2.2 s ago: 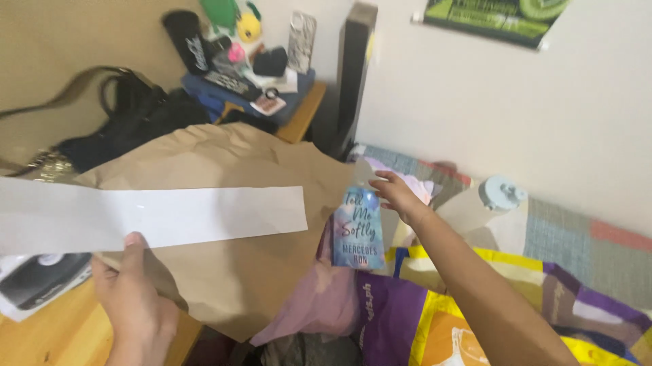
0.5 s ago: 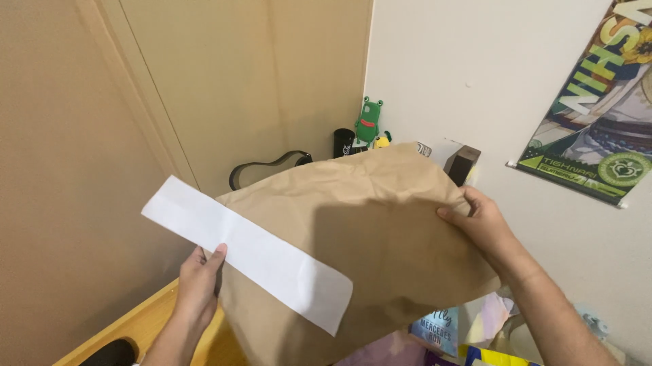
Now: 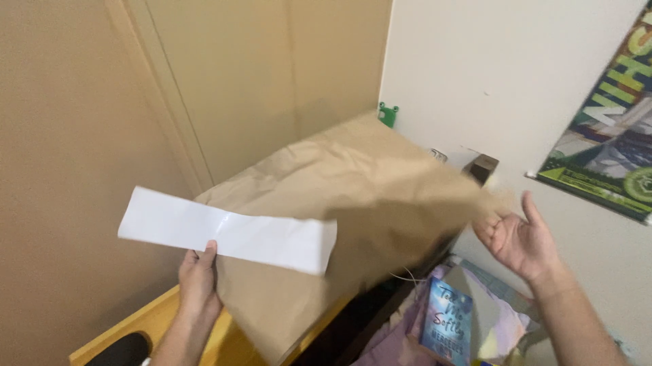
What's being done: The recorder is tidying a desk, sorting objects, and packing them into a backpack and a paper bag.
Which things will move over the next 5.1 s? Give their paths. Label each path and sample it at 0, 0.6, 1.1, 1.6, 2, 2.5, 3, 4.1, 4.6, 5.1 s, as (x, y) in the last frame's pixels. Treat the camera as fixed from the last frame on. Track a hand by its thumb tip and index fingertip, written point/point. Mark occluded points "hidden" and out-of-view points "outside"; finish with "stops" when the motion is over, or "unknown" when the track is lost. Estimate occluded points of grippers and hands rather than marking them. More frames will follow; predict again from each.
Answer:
brown paper bag: (336, 229) (309, 212) (313, 205) (303, 198) outside hidden hidden hidden hidden hidden
long white paper receipt: (226, 232) (278, 261) (198, 309) outside outside hidden hidden hidden hidden hidden
left hand: (212, 240)/(217, 233) (239, 271)/(228, 259) (151, 327)/(166, 322) outside outside unknown
right hand: (516, 194)/(476, 196) (354, 221)/(350, 220) (362, 219)/(379, 205) (354, 222)/(388, 199) outside/(77, 217) unknown

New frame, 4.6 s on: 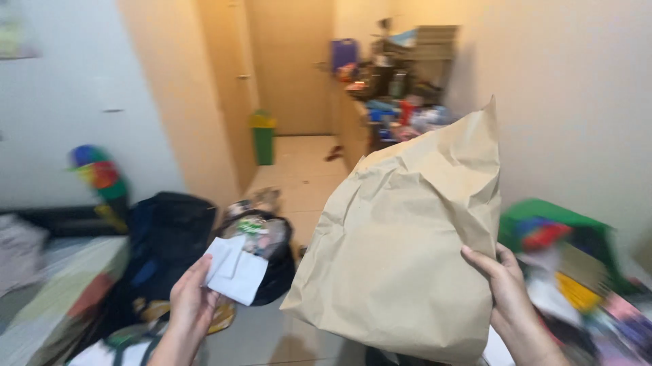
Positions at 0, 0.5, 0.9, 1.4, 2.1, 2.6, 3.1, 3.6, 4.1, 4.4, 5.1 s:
brown paper bag: (407, 239) (354, 207) (407, 179) (558, 154) (597, 213) (594, 211) (592, 178) (577, 197) (587, 206) (548, 219) (531, 205)
long white paper receipt: (236, 270) (231, 277) (297, 236) (410, 208) (448, 227) (485, 245) stops
left hand: (203, 260)/(211, 256) (230, 262)/(232, 254) (296, 232)/(287, 206) (405, 205)/(405, 195) (480, 285)/(485, 286) (508, 179)/(516, 183) (519, 158)/(524, 161) (523, 155)/(526, 150) (517, 167)/(527, 168) (495, 144)/(511, 153) (492, 172)/(503, 178)
right hand: (467, 249)/(478, 240) (410, 200)/(407, 192) (459, 188)/(465, 177) (602, 169)/(642, 165) (650, 236)/outside (651, 247)/outside outside outside outside outside (613, 206)/(607, 210)

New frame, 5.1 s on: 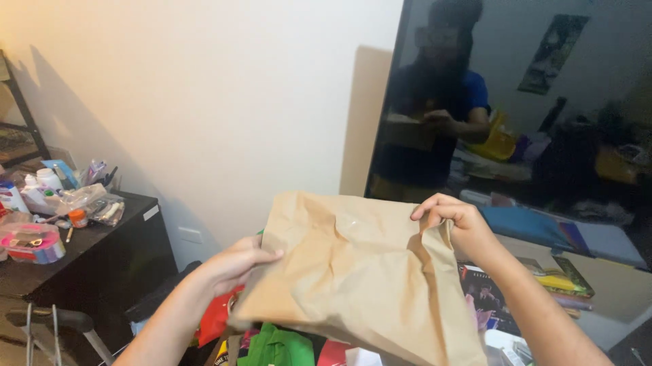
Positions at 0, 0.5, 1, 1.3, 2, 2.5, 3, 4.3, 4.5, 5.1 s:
brown paper bag: (362, 269) (329, 197) (292, 208) (272, 207) (164, 186) (144, 216) (189, 213) (195, 155) (186, 149) (213, 225)
left hand: (282, 253)/(288, 244) (240, 195)/(235, 171) (213, 212)/(207, 189) (184, 213)/(181, 193) (95, 237)/(105, 206) (75, 220)/(76, 205) (131, 229)/(129, 194) (203, 212)/(183, 183) (149, 168)/(134, 147) (169, 219)/(174, 194)
right hand: (425, 226)/(430, 235) (425, 177)/(401, 185) (363, 209)/(364, 187) (342, 203)/(343, 181) (241, 225)/(258, 206) (246, 215)/(214, 216) (238, 197)/(236, 181) (245, 199)/(228, 215) (264, 175)/(240, 195) (233, 200)/(232, 182)

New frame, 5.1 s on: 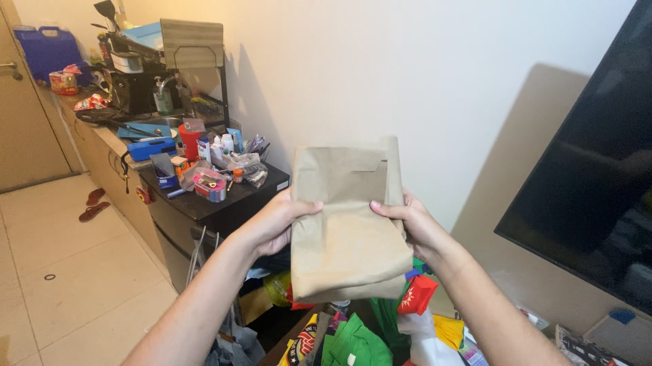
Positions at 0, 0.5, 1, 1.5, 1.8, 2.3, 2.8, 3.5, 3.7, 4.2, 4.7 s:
brown paper bag: (348, 222) (350, 260) (376, 262) (454, 271) (486, 272) (526, 262) (510, 276) (474, 295) (462, 285) (431, 288) hidden
green tote bag: (395, 305) (395, 305) (395, 305) (395, 305) (395, 305) (395, 305) (395, 305) (467, 256) (462, 253) (451, 256) (428, 259)
left hand: (321, 206)/(326, 186) (306, 247)/(322, 217) (354, 253)/(365, 240) (430, 255)/(429, 236) (460, 255)/(460, 237) (478, 223)/(491, 242) (487, 261)/(485, 258) (434, 269)/(434, 260) (437, 259)/(435, 260) (435, 262)/(432, 264) (591, 328)/(608, 331)
right hand: (373, 205)/(370, 189) (385, 221)/(376, 225) (404, 259)/(399, 256) (498, 291)/(490, 251) (539, 289)/(536, 265) (564, 276)/(555, 256) (556, 294)/(536, 288) (492, 305)/(490, 302) (472, 289)/(470, 284) (431, 287)/(428, 280) (469, 284)/(463, 278)

